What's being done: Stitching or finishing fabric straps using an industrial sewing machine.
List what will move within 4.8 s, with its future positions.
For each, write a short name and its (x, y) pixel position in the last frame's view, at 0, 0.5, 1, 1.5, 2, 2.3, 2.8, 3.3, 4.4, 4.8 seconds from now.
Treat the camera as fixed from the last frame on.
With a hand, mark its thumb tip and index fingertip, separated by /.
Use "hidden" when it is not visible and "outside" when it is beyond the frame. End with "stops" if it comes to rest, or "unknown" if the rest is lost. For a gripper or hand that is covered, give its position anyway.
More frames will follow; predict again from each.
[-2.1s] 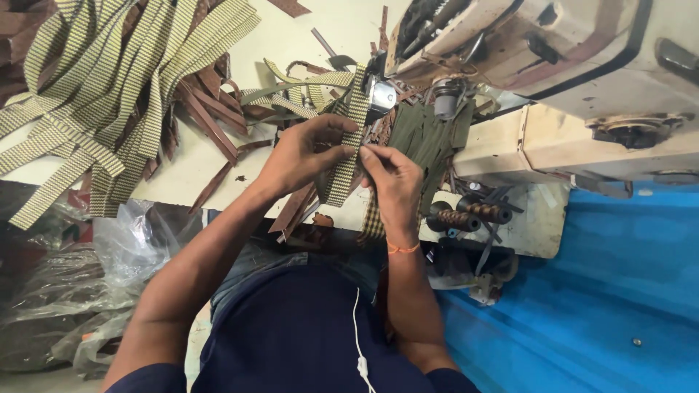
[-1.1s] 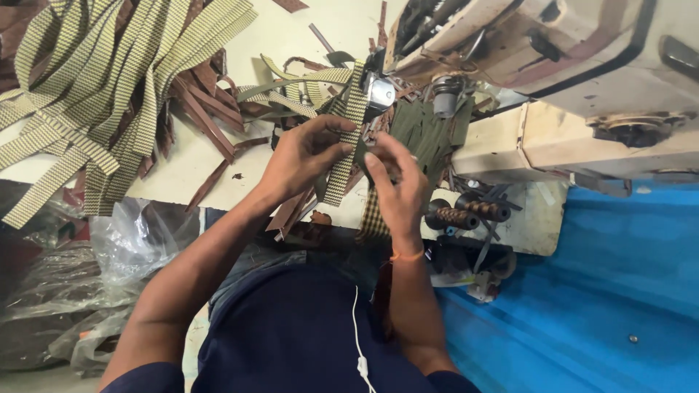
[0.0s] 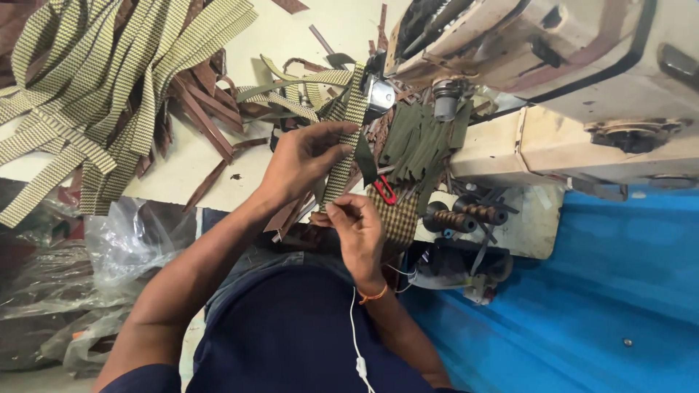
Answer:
yellow-green checked webbing strap: (347, 140) (351, 110) (357, 70) (367, 30) (349, 14) (282, 56) (314, 72) (340, 132) (355, 78) (351, 77)
dark green fabric strip: (365, 158) (373, 131) (380, 94) hidden hidden hidden hidden (312, 102) (336, 47) (342, 19)
bunch of checked straps with green tabs: (298, 91) (298, 91) (298, 91) (298, 91) (297, 9) (225, 33) (215, 15) (255, 121) (282, 93) (282, 93)
left hand: (347, 150)/(354, 126) (355, 120)/(356, 105) (352, 120)/(341, 96) (353, 94)/(351, 86) (359, 68)/(378, 52) (362, 98)/(351, 63) (321, 46)/(301, 28) (329, 148)/(315, 118) (345, 136)/(339, 102) (351, 92)/(347, 65)
right hand: (333, 208)/(338, 203) (342, 185)/(343, 178) (352, 152)/(352, 145) (339, 184)/(338, 179) (337, 183)/(335, 178) (337, 182)/(337, 177) (337, 183)/(336, 179) (340, 184)/(338, 164) (358, 154)/(361, 144) (355, 183)/(356, 176)

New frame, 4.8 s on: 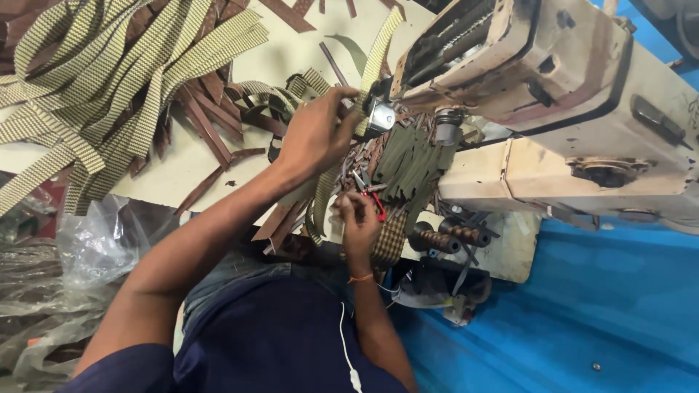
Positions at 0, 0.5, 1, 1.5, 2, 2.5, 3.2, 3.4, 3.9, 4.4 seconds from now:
yellow-green checked webbing strap: (360, 104) (339, 139) stops
yellow-green checked webbing strap: hidden hidden (304, 106) (266, 111) (260, 118) (294, 172) (348, 202) (345, 205) (336, 192) (335, 179)
left hand: (354, 116)/(352, 91) (274, 54)/(276, 42) (306, 137)/(310, 118) (258, 57)/(280, 59) (256, 76)/(278, 75) (277, 113)/(295, 109) (339, 196)/(345, 194) (342, 206)/(345, 196) (347, 163)/(347, 145) (353, 129)/(343, 119)
right hand: (347, 201)/(348, 194) (342, 201)/(342, 195) (339, 200)/(352, 178) (336, 248)/(335, 233) (322, 254)/(322, 230) (322, 252)/(322, 238) (341, 224)/(334, 233) (341, 224)/(334, 234) (334, 210)/(345, 203) (336, 189)/(346, 174)

